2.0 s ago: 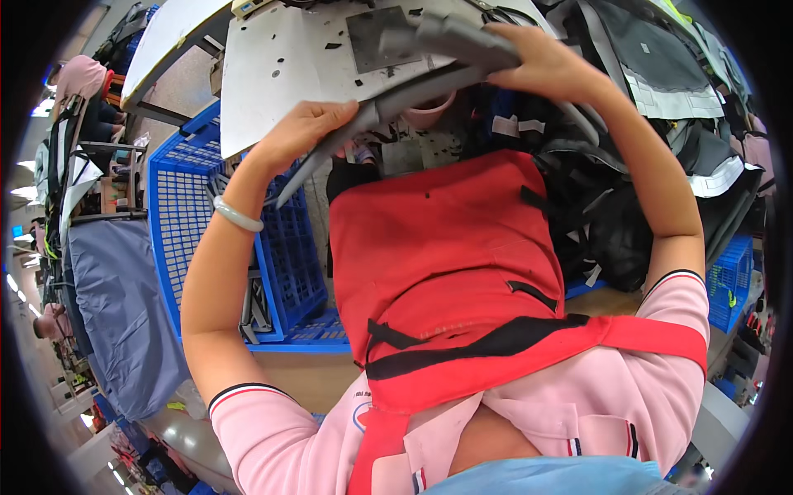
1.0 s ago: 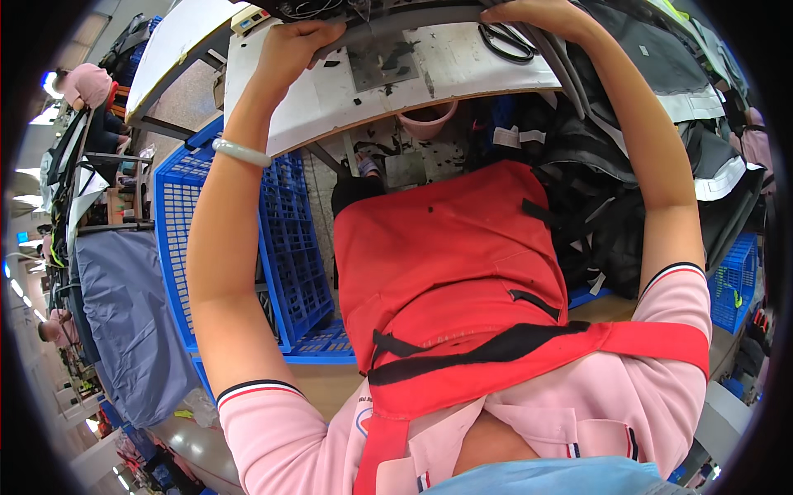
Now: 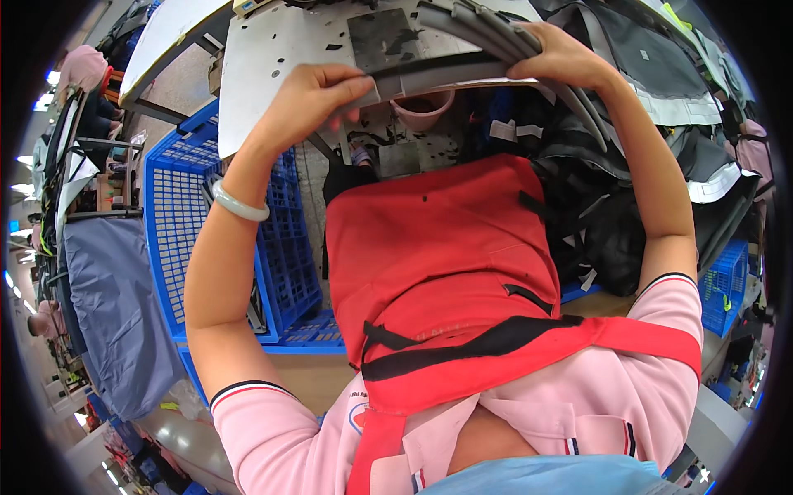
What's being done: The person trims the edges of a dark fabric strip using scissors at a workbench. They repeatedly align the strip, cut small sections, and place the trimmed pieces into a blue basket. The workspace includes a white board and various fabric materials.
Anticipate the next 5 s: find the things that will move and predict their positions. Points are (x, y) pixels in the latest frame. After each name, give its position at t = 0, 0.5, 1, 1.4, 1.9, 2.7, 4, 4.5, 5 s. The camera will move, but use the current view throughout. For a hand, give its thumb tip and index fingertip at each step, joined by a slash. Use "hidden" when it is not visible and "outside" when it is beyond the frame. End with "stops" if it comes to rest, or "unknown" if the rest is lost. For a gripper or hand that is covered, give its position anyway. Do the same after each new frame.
long grey and black fabric strip: (372, 90) (378, 29) (351, 25) (273, 72) (288, 68) (445, 231) (370, 20) (453, 85) (377, 67)
bunch of grey fabric strips: (520, 49) (554, 29) (557, 24) (653, 180) (621, 391) hidden hidden hidden hidden
bunch of grey fabric strips: hidden hidden hidden hidden hidden hidden (481, 11) (353, 184) (506, 48)
left hand: (368, 83)/(370, 91) (368, 26)/(368, 27) (358, 10)/(363, 9) (270, 71)/(267, 70) (288, 59)/(286, 58) (414, 238)/(415, 235) (361, 15)/(356, 20) (453, 63)/(440, 60) (367, 66)/(362, 68)
right hand: (514, 75)/(501, 48) (523, 31)/(514, 12) (517, 8)/outside (665, 195)/(669, 164) (660, 292)/(662, 274) (479, 277)/(478, 273) (434, 22)/(438, 5) (343, 163)/(337, 153) (465, 63)/(463, 37)

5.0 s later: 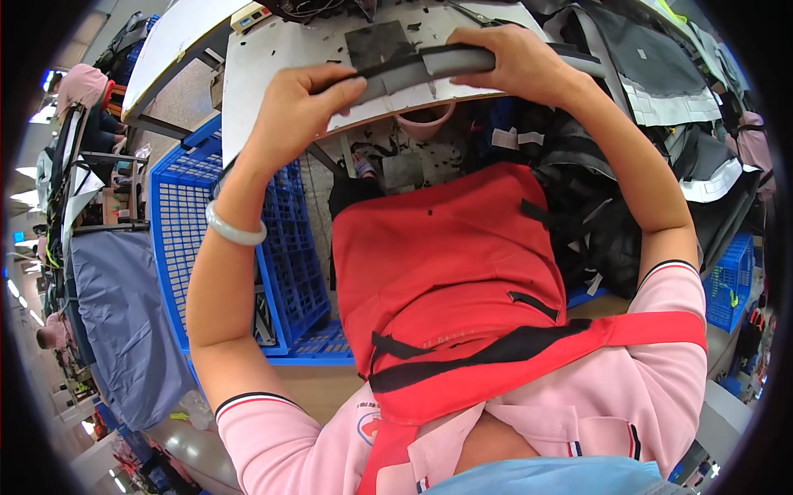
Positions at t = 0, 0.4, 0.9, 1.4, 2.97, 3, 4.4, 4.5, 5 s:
black-handled scissors: (481, 19) (481, 19) (481, 19) (481, 19) (481, 19) (481, 19) (481, 19) (486, 30) (414, 154)
long grey and black fabric strip: (374, 84) (373, 44) (356, 32) (428, 78) (367, 44) (366, 42) (328, 112) (318, 124) (349, 136)
bunch of grey fabric strips: (502, 58) (497, 25) (490, 11) (455, 110) (509, 28) (509, 27) hidden hidden hidden
left hand: (364, 85)/(360, 85) (359, 42)/(354, 43) (351, 25)/(353, 27) (420, 64)/(418, 68) (348, 39)/(349, 40) (348, 40)/(348, 41) (336, 84)/(336, 82) (323, 95)/(324, 93) (350, 117)/(356, 110)
right hand: (462, 76)/(459, 49) (453, 44)/(452, 12) (447, 27)/outside (376, 152)/(369, 146) (491, 48)/(505, 21) (488, 48)/(501, 20) (532, 49)/(532, 36) (505, 39)/(506, 33) (411, 200)/(421, 150)

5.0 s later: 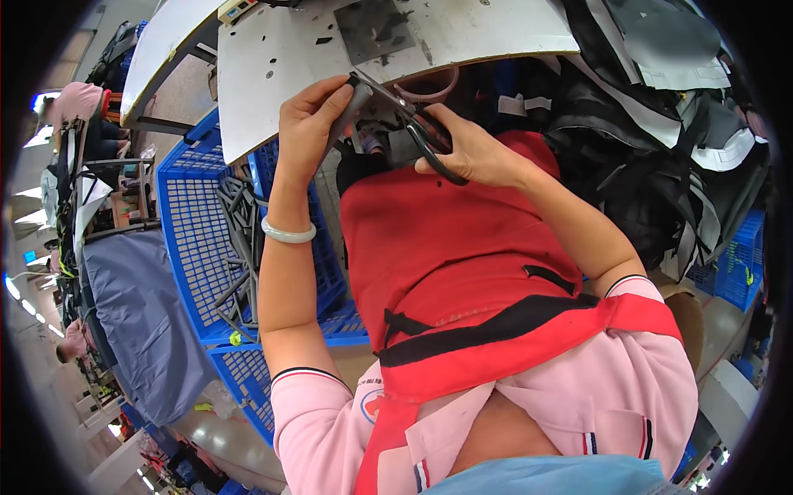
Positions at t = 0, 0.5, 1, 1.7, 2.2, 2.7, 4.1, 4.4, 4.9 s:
black-handled scissors: (415, 121) (428, 113) outside (498, 1) stops
long grey and black fabric strip: (348, 109) (359, 103) (338, 4) (306, 190) (366, 61) (359, 15) (354, 28) (348, 20) (333, 10)
bunch of grey fabric strips: hidden hidden hidden hidden (513, 20) outside outside outside outside
left hand: (347, 90)/(353, 82) (356, 87)/(359, 80) outside (483, 125)/(478, 114) (377, 58)/(363, 50) (350, 16)/(345, 20) (333, 32)/(327, 32) (326, 21)/(323, 23) (319, 10)/(321, 13)
right hand: (415, 168)/(424, 118) (427, 123)/(430, 115) (501, 3)/outside (436, 178)/(414, 156) (438, 50)/(435, 23) (411, 7)/outside (447, 17)/outside (438, 8)/outside outside

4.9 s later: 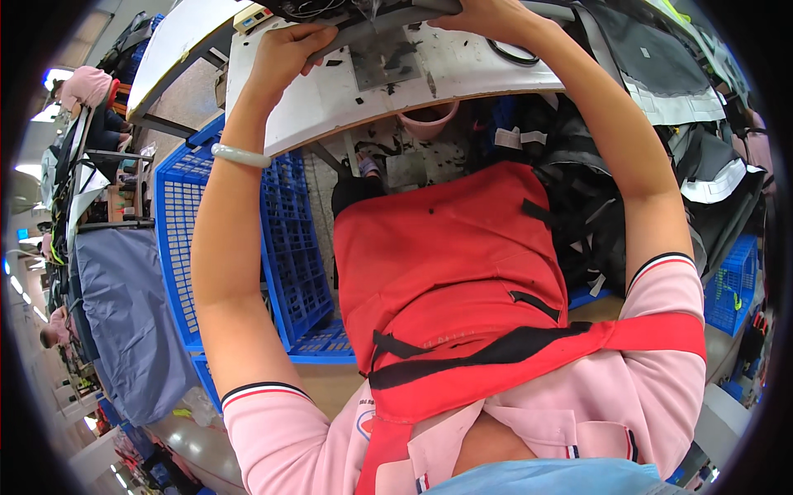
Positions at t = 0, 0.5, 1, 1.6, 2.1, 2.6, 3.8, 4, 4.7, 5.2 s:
long grey and black fabric strip: (347, 33) (434, 86) (404, 173) (378, 51) (360, 35) (437, 91) (407, 90) (386, 66) (348, 30) (279, 85)
bunch of grey fabric strips: (489, 9) (436, 136) (505, 64) (514, 19) (519, 11) (474, 130) (515, 40) (528, 31) (537, 27) (666, 194)
left hand: (333, 32)/(335, 34) (427, 84)/(418, 82) (396, 160)/(395, 165) (370, 50)/(362, 52) (363, 29)/(363, 30) (449, 74)/(439, 74) (397, 105)/(378, 101) (372, 71)/(368, 81) (338, 30)/(342, 30) (277, 88)/(274, 83)
right hand: (439, 23)/outside (368, 173)/(358, 167) (478, 82)/(480, 34) (494, 53)/(494, 32) (487, 30)/(504, 13) (408, 170)/(399, 164) (521, 68)/(510, 32) (512, 57)/(505, 28) (488, 24)/(493, 4) (680, 216)/(716, 148)

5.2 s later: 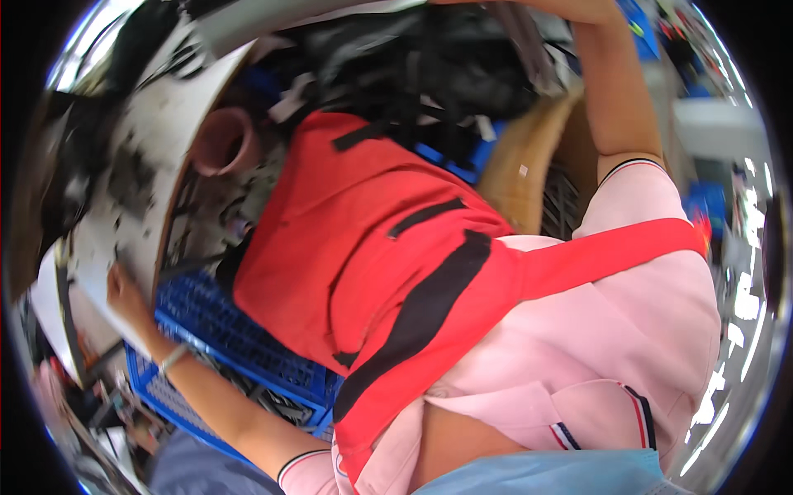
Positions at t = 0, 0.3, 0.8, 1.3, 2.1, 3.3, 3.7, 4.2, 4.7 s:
black-handled scissors: (183, 56) (183, 56) (177, 62) (177, 236) (179, 256) (105, 158) stops
long grey and black fabric strip: (118, 262) (119, 263) (128, 255) (144, 244) (169, 240) (209, 179) (187, 227) (113, 206) (105, 200)
bunch of grey fabric strips: (396, 5) (603, 172) hidden hidden hidden hidden hidden hidden hidden
bunch of grey fabric strips: hidden hidden hidden hidden hidden hidden (226, 93) (158, 79) (143, 80)
left hand: (117, 267)/(115, 263) (115, 259)/(113, 259) (120, 253)/(121, 252) (132, 245)/(135, 239) (159, 240)/(161, 232) (184, 136)/(181, 132) (177, 248)/(193, 251) (102, 229)/(110, 228) (93, 214)/(101, 209)
right hand: (443, 3)/outside (612, 72)/(597, 34) (207, 50)/(196, 42) (219, 253)/(210, 202) (233, 239)/(229, 218) (229, 286)/(213, 298) (219, 165)/(193, 155) (145, 141)/(124, 126) (135, 136)/(120, 116)

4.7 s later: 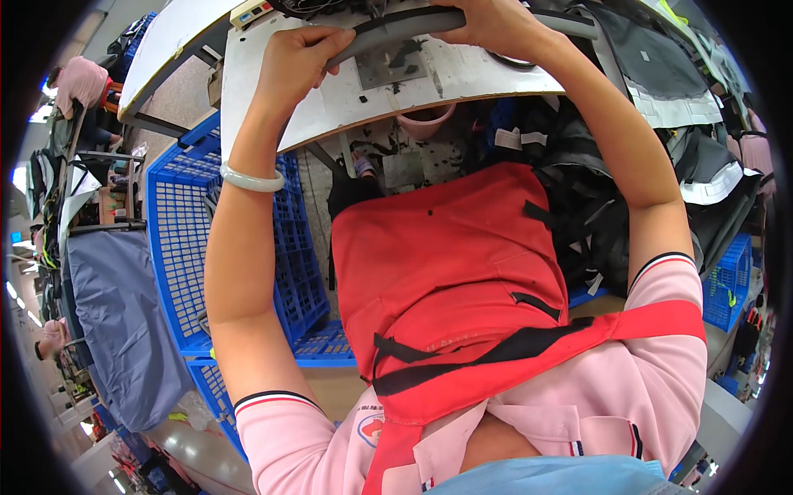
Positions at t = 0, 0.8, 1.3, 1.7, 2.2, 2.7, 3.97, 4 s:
long grey and black fabric strip: (365, 37) (354, 192) (400, 80) (372, 47) (358, 36) (318, 129) (346, 43) (346, 42)
bunch of grey fabric strips: (496, 17) (486, 122) (541, 63) (512, 30) (497, 16) (495, 81) (489, 17) (488, 17)
left hand: (352, 32)/(350, 37) (410, 107)/(404, 107) (377, 82)/(371, 86) (347, 46)/(343, 47) (339, 35)/(336, 39) (348, 74)/(343, 74) (319, 47)/(319, 49) (319, 46)/(318, 48)
right hand: (447, 38)/(444, 8) (408, 179)/(383, 158) (500, 78)/(498, 36) (470, 53)/(473, 12) (463, 37)/outside (449, 92)/(434, 65) (465, 39)/outside (465, 38)/outside

